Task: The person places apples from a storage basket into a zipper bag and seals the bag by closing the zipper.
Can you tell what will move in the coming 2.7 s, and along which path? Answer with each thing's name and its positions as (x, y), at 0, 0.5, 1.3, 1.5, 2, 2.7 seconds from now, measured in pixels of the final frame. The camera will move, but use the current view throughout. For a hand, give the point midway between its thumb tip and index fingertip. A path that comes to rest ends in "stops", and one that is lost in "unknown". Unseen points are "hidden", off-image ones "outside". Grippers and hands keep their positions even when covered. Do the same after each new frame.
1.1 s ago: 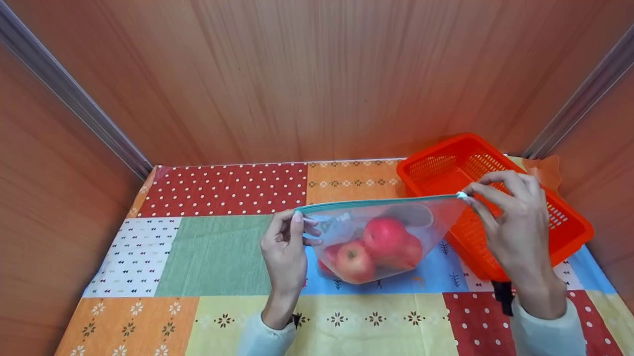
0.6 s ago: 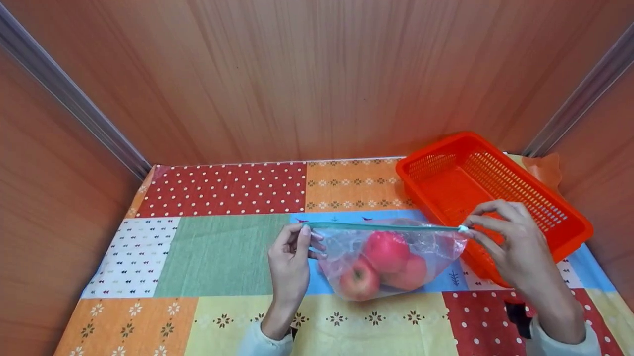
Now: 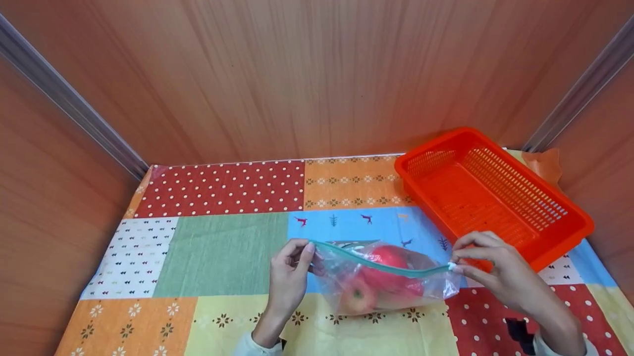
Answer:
clear zipper bag of apples: (381, 277) (377, 286) (380, 287) (380, 287) (380, 288) (360, 281)
left hand: (312, 248) (314, 266) (309, 249) (309, 245) (313, 252) (303, 219)
right hand: (446, 268) (432, 297) (413, 258) (403, 250) (399, 255) (399, 221)

